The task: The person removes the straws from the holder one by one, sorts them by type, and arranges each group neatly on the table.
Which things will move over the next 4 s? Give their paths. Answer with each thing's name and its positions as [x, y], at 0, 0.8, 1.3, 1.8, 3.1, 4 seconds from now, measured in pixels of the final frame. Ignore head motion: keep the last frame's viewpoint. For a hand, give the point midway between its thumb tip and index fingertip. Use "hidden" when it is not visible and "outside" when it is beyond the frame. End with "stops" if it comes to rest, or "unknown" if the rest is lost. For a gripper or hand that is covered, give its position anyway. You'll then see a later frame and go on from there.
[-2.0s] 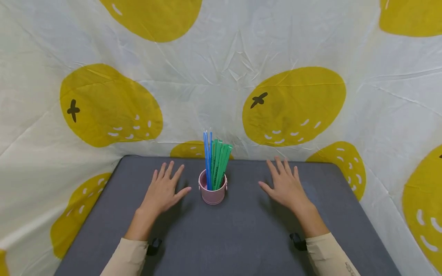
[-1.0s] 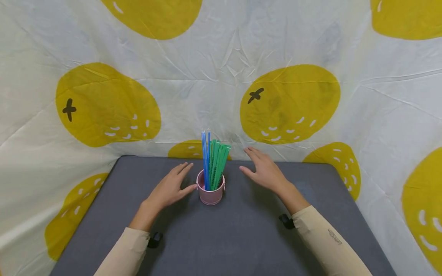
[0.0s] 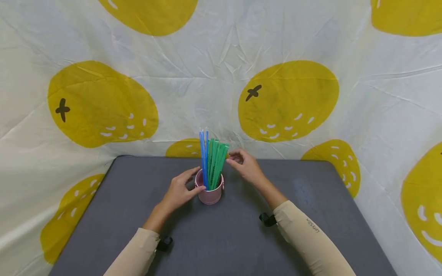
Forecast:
green wrapped straw: [220, 169] [220, 169] [221, 166] [228, 156] [249, 154] [242, 177]
right hand: [232, 158] [228, 158] [230, 154] [237, 140] [256, 135] [248, 155]

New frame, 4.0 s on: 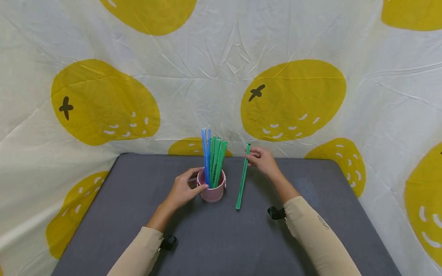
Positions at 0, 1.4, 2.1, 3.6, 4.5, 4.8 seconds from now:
green wrapped straw: [244, 176] [236, 195] stops
right hand: [250, 154] [241, 175] [241, 176] [228, 153] [229, 149] [232, 142]

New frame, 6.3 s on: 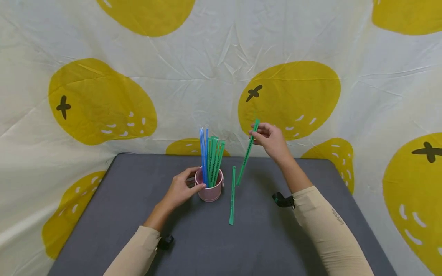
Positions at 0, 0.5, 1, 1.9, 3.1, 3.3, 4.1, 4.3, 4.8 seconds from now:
green wrapped straw: [248, 151] [251, 171] [246, 185] [240, 196] stops
right hand: [255, 130] [257, 146] [252, 161] [247, 174] [246, 171] [242, 166] [226, 155] [225, 156] [227, 152]

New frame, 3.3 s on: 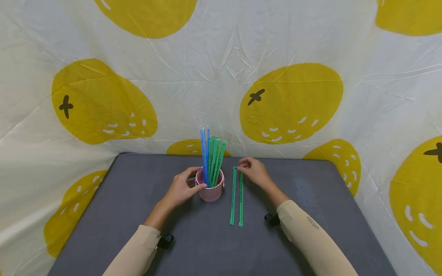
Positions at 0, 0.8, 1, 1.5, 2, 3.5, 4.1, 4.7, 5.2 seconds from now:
green wrapped straw: [219, 165] [219, 166] [219, 165] [221, 162] [225, 157] [258, 157] [254, 185] [249, 195] [248, 198]
right hand: [243, 166] [226, 155] [225, 156] [227, 152] [232, 144] [268, 141] [261, 166] [255, 177] [253, 181]

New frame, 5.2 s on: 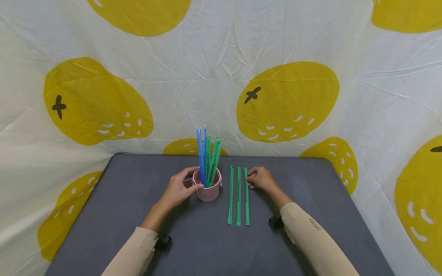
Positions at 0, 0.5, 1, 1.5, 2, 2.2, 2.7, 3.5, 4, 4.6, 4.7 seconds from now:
green wrapped straw: [215, 163] [215, 163] [215, 163] [215, 163] [215, 163] [215, 163] [214, 163] [221, 154] [230, 146] [250, 153] [253, 158]
right hand: [251, 179] [252, 179] [253, 173] [242, 161] [227, 155] [223, 154] [220, 155] [227, 140] [241, 128] [260, 136] [262, 140]

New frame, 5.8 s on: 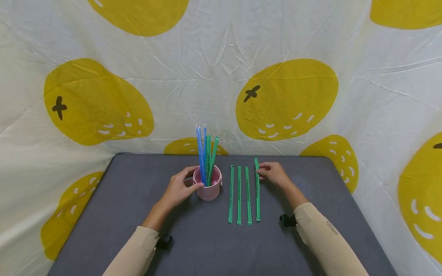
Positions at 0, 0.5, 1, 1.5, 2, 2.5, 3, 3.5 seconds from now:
right hand: [262, 170] [261, 174] [260, 176] [260, 177] [256, 168] [238, 157] [222, 150] [218, 151]

